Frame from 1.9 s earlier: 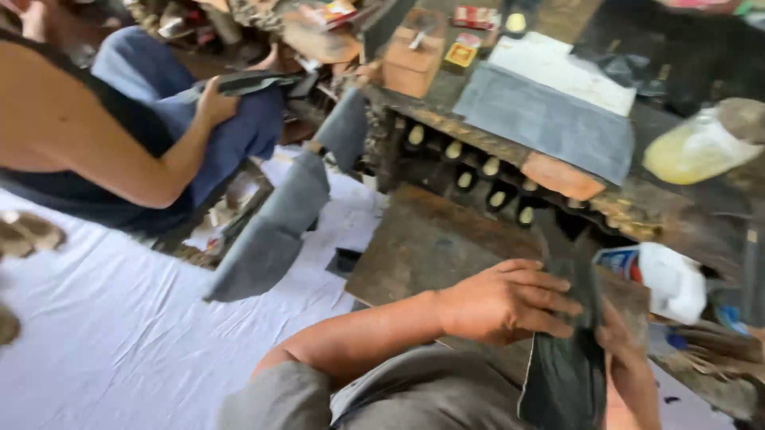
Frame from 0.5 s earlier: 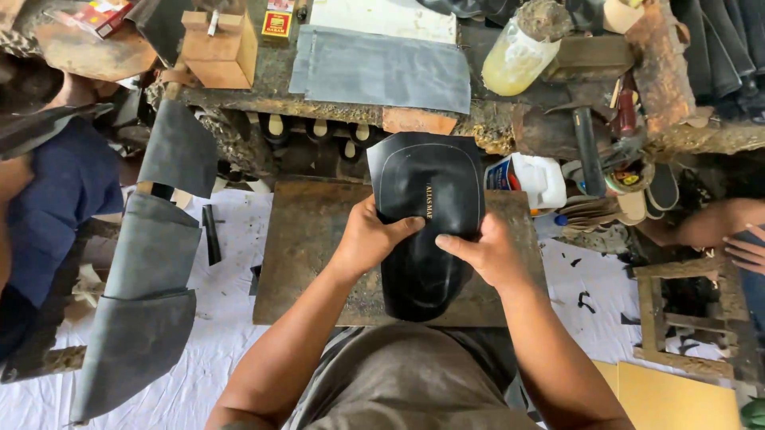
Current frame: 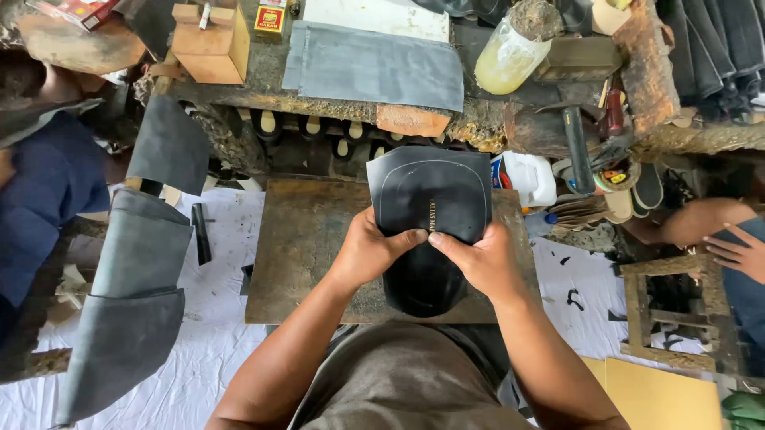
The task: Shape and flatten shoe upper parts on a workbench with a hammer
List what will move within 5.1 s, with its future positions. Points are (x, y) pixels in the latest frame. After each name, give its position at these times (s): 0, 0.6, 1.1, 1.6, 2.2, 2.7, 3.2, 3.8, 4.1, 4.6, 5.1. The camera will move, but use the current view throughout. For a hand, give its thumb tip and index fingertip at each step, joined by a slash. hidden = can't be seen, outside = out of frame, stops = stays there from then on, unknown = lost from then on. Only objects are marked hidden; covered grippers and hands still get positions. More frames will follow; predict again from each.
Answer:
black leather-covered footbed with gold lettering: (428, 228) (424, 235) (422, 237) (421, 257) (423, 264) (424, 260) (426, 256) (387, 243) (389, 263) stops
left hand: (426, 233)/(419, 210) (422, 223)/(416, 222) (417, 218)/(407, 219) (427, 225)/(413, 224) (426, 226)/(419, 214) (426, 221)/(416, 230) (428, 228)/(422, 205) (418, 201)/(410, 189) (425, 229)/(428, 200) (406, 263)/(399, 202) (431, 249)/(427, 191)
right hand: (431, 237)/(444, 225) (435, 219)/(445, 219) (434, 214)/(449, 216) (450, 227)/(443, 216) (450, 232)/(474, 185) (446, 223)/(454, 221) (439, 223)/(451, 204) (444, 221)/(446, 222) (437, 261)/(442, 256) (443, 251)/(447, 245) (442, 235)/(444, 237)

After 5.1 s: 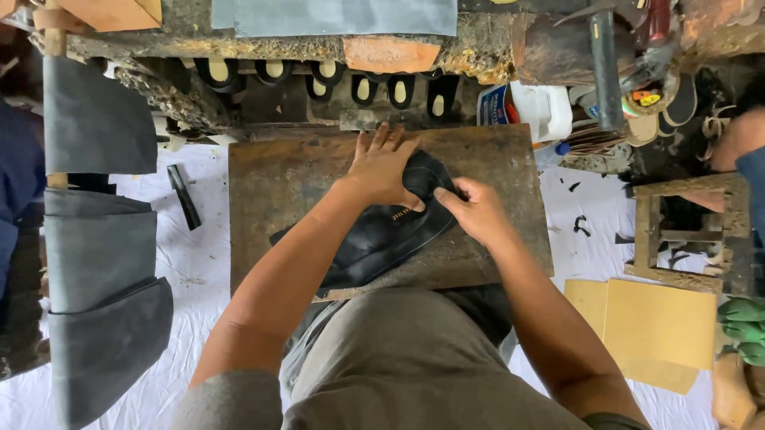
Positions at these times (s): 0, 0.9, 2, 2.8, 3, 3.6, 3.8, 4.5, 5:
black leather-covered footbed with gold lettering: (382, 227) (385, 228) (354, 226) (379, 223) (377, 221) (378, 220) (403, 200) (429, 202) (428, 209)
left hand: (426, 210)/(418, 138) (425, 210)/(420, 139) (394, 242)/(369, 199) (381, 189)/(379, 182) (378, 185)/(373, 184) (372, 177)/(367, 179) (373, 162)/(370, 164) (390, 169)/(392, 181) (417, 198)/(400, 163)
right hand: (438, 191)/(441, 191) (440, 180)/(446, 188) (397, 193)/(395, 159) (448, 181)/(462, 158) (444, 185)/(460, 162) (463, 214)/(481, 199) (447, 212)/(450, 191) (447, 196)/(470, 177) (441, 186)/(454, 187)

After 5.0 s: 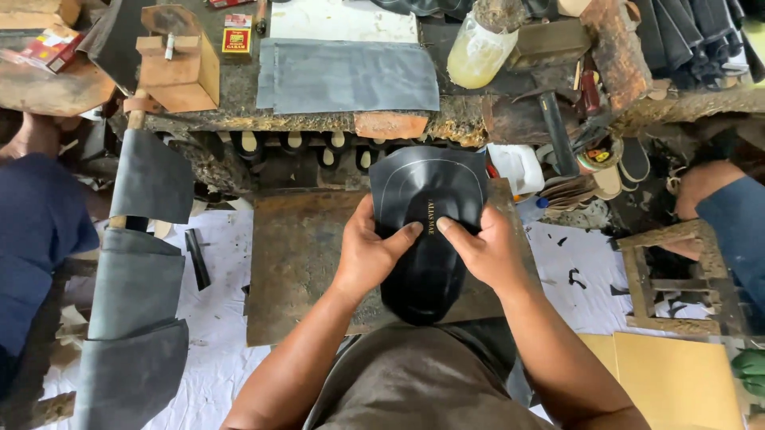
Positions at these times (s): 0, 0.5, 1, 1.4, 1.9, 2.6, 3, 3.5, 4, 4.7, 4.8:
black leather-covered footbed with gold lettering: (427, 233) (427, 235) (431, 235) (432, 238) (431, 229) (424, 208) (371, 194) (366, 190) (388, 167) (398, 171) (398, 172)
left hand: (417, 224)/(402, 198) (417, 229)/(402, 207) (424, 226)/(408, 203) (428, 222)/(413, 190) (434, 215)/(418, 173) (437, 207)/(418, 165) (415, 217)/(397, 186) (423, 249)/(403, 197) (422, 259)/(409, 226) (413, 252)/(403, 233) (413, 253)/(404, 233)
right hand: (435, 212)/(446, 213) (437, 206)/(451, 216) (449, 205)/(460, 188) (453, 204)/(491, 118) (455, 202)/(506, 111) (469, 191)/(497, 127) (438, 204)/(495, 161) (451, 236)/(444, 170) (435, 239)/(441, 215) (437, 230)/(448, 226) (438, 230)/(447, 224)

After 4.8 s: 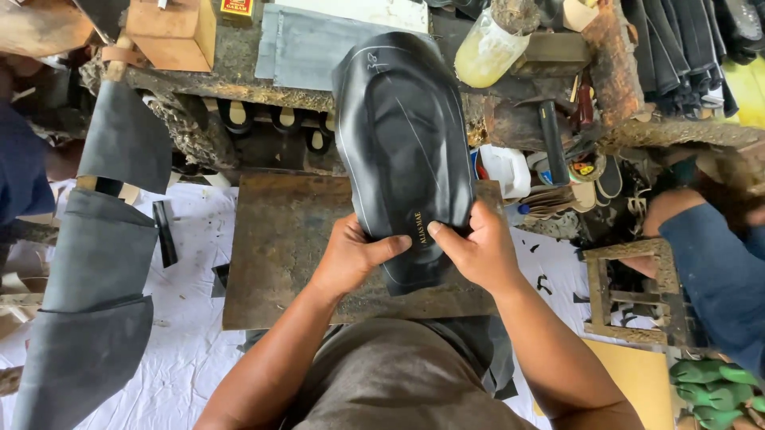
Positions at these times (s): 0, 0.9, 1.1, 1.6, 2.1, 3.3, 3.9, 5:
black leather-covered footbed with gold lettering: (404, 160) (415, 175) (417, 175) (414, 187) (412, 196) (402, 212) stops
left hand: (411, 243)/(404, 222) (410, 239)/(400, 220) (412, 227)/(397, 208) (409, 217)/(398, 211) (401, 211)/(390, 209) (380, 188)/(363, 171) (400, 224)/(384, 203) (404, 227)/(390, 210)
right hand: (438, 222)/(447, 218) (430, 215)/(439, 210) (428, 210)/(442, 211) (414, 217)/(435, 231) (426, 226)/(435, 221) (413, 250)/(427, 249) (415, 249)/(430, 233) (427, 194)/(432, 205)

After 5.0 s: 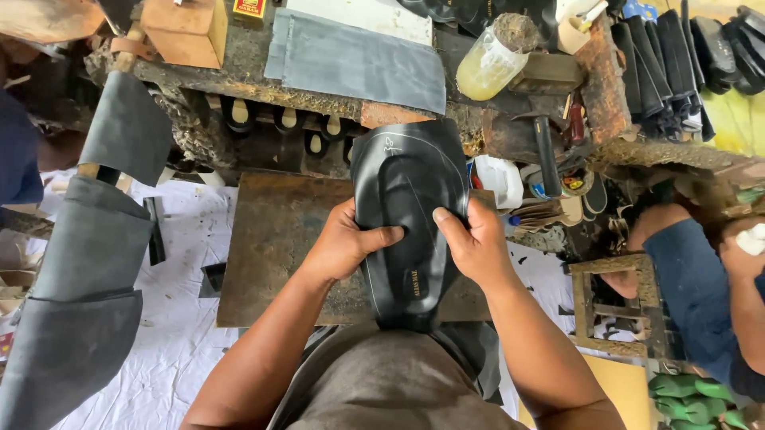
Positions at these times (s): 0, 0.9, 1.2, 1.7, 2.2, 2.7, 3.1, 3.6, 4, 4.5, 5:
black leather-covered footbed with gold lettering: (410, 221) (408, 223) (407, 232) (412, 231) (408, 239) (410, 244) (420, 210) (387, 229) stops
left hand: (406, 233)/(393, 216) (403, 219)/(389, 206) (395, 209)/(387, 205) (402, 199)/(394, 202) (410, 198)/(401, 189) (401, 192)/(398, 196) (394, 218)/(392, 200) (375, 277)/(376, 243) (400, 310)/(406, 265) (397, 303)/(398, 268) (261, 254)/(256, 237)
right hand: (432, 202)/(436, 213) (431, 218)/(432, 213) (430, 221)/(434, 217) (440, 205)/(446, 221) (436, 209)/(443, 230) (424, 203)/(430, 218) (463, 172)/(472, 167) (451, 216)/(483, 194) (418, 203)/(447, 171) (377, 212)/(402, 166) (305, 249)/(308, 198)

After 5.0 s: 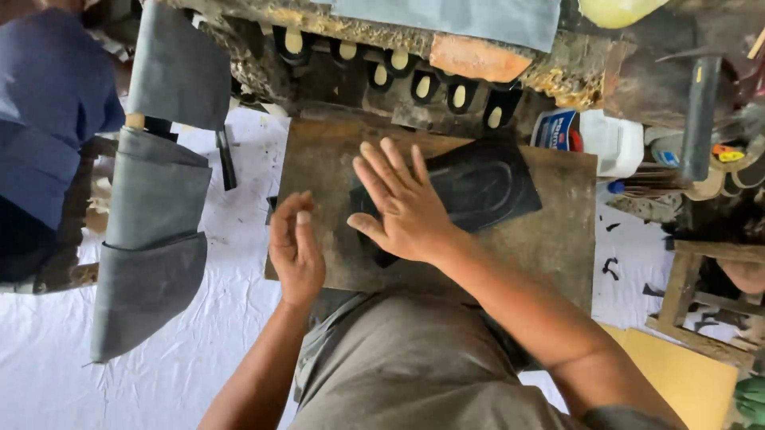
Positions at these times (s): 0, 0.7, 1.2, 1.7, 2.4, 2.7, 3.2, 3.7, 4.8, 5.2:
cobbler's hammer with dark handle: (700, 105) (700, 105) (720, 88) (499, 207) (496, 246) (508, 252) (520, 267) (508, 257) (501, 243) (493, 256)
left hand: (302, 216)/(299, 197) (341, 236)/(334, 220) (349, 226)/(340, 210) (386, 227)/(371, 194) (396, 235)/(378, 197) (379, 220)/(352, 194) (372, 219)/(357, 202) (382, 222)/(358, 213) (408, 217)/(394, 208) (407, 224)/(397, 211)
right hand: (347, 216)/(355, 157) (602, 130)/(653, 99) (694, 126)/(749, 90) (491, 239)/(505, 234) (473, 249)/(477, 260) (486, 256)/(486, 255) (499, 270)/(500, 255) (488, 257)/(489, 261) (495, 262)/(508, 225) (484, 282)/(500, 263)

